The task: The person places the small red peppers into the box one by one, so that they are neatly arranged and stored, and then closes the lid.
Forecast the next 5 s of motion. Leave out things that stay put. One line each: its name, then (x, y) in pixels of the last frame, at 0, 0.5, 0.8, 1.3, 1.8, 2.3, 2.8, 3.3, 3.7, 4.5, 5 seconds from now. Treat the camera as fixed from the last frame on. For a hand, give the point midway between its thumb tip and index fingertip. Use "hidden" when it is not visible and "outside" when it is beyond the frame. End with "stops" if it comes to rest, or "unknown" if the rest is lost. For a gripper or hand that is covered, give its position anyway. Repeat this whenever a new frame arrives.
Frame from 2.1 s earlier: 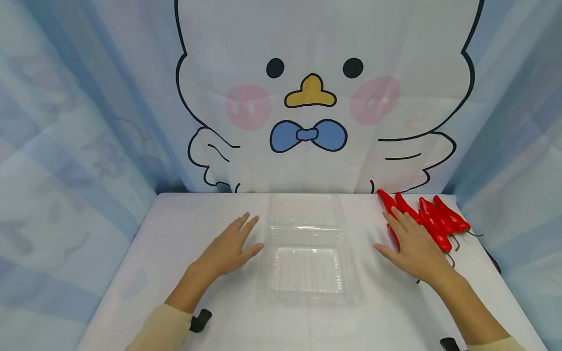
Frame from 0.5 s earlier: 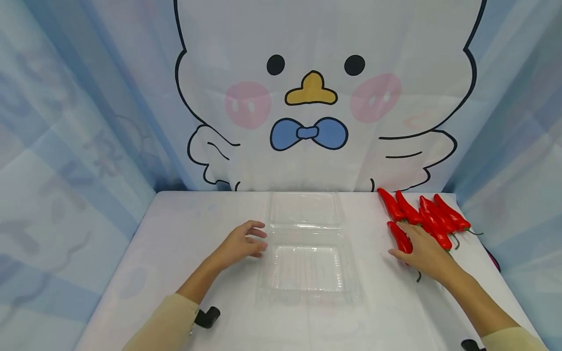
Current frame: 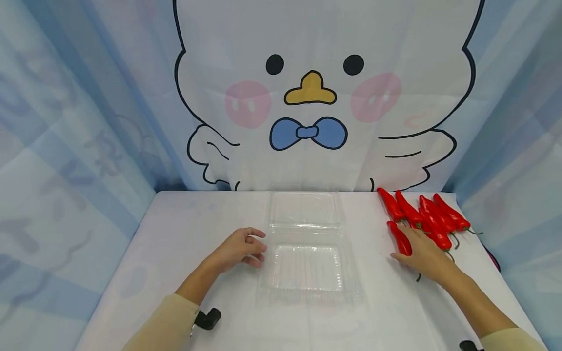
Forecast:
small red pepper: (400, 238) (400, 238) (401, 239) (400, 240) (401, 239) (401, 239) (396, 234) (384, 226) (372, 225) (347, 227) (334, 230)
right hand: (395, 244) (398, 247) (398, 246) (399, 245) (400, 245) (400, 244) (395, 239) (388, 233) (378, 232) (354, 233) (342, 235)

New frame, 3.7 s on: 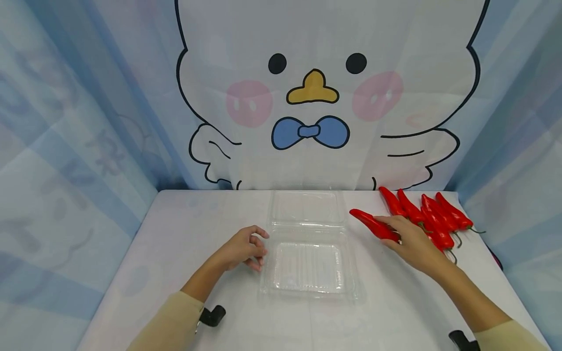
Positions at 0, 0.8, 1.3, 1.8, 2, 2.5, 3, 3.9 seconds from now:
small red pepper: (375, 225) (350, 227) (337, 231) (323, 233) (318, 236) (310, 239) (306, 243) (304, 247)
right hand: (380, 231) (356, 232) (344, 234) (331, 237) (326, 238) (318, 240) (314, 244) (311, 248)

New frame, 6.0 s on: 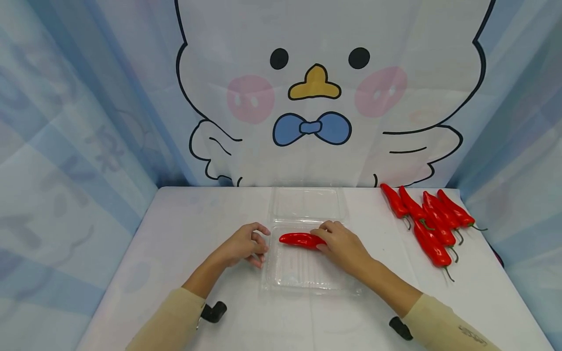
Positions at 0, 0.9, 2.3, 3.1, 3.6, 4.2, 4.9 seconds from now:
right hand: (315, 241) (342, 236) (406, 236) (428, 243) (430, 244) stops

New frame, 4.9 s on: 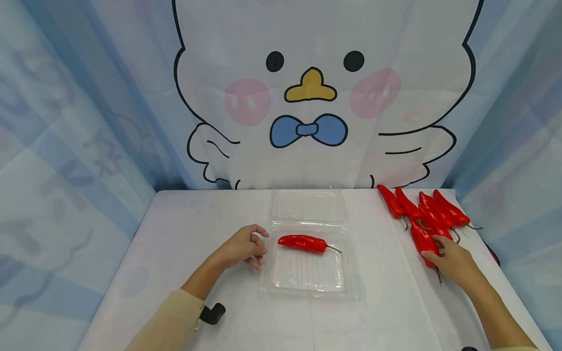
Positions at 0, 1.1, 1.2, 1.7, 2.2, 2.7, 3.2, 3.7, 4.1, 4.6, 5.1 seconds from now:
small red pepper: (424, 244) (425, 240) (424, 239) (411, 232) (392, 228) (367, 227) (341, 232) (320, 238) (308, 241) (305, 248) (303, 252)
right hand: (429, 247) (428, 242) (426, 241) (413, 235) (395, 232) (372, 231) (346, 235) (324, 240) (312, 243) (310, 249) (308, 253)

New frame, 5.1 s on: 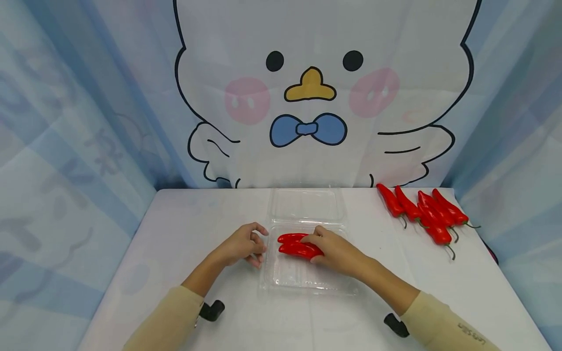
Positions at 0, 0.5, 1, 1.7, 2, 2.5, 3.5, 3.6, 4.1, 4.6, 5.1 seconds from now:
right hand: (308, 252) (307, 254) (308, 255) (311, 255) (310, 255) (310, 255) (320, 249) (324, 247) (346, 237) (368, 232) (393, 222)

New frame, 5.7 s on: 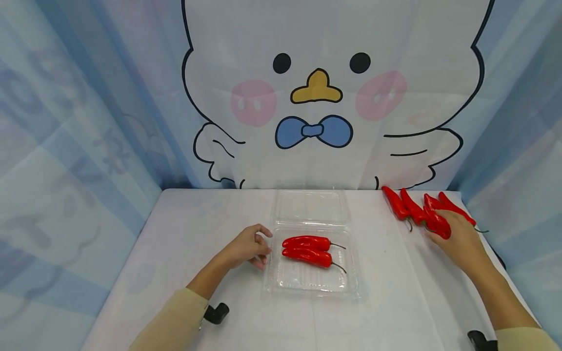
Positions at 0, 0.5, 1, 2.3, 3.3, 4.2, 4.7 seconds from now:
small red pepper: (439, 227) (439, 227) (439, 230) (438, 228) (448, 227) (435, 221) (414, 221)
right hand: (430, 225) (442, 229) (444, 232) (445, 236) (453, 233) (437, 225) (414, 226)

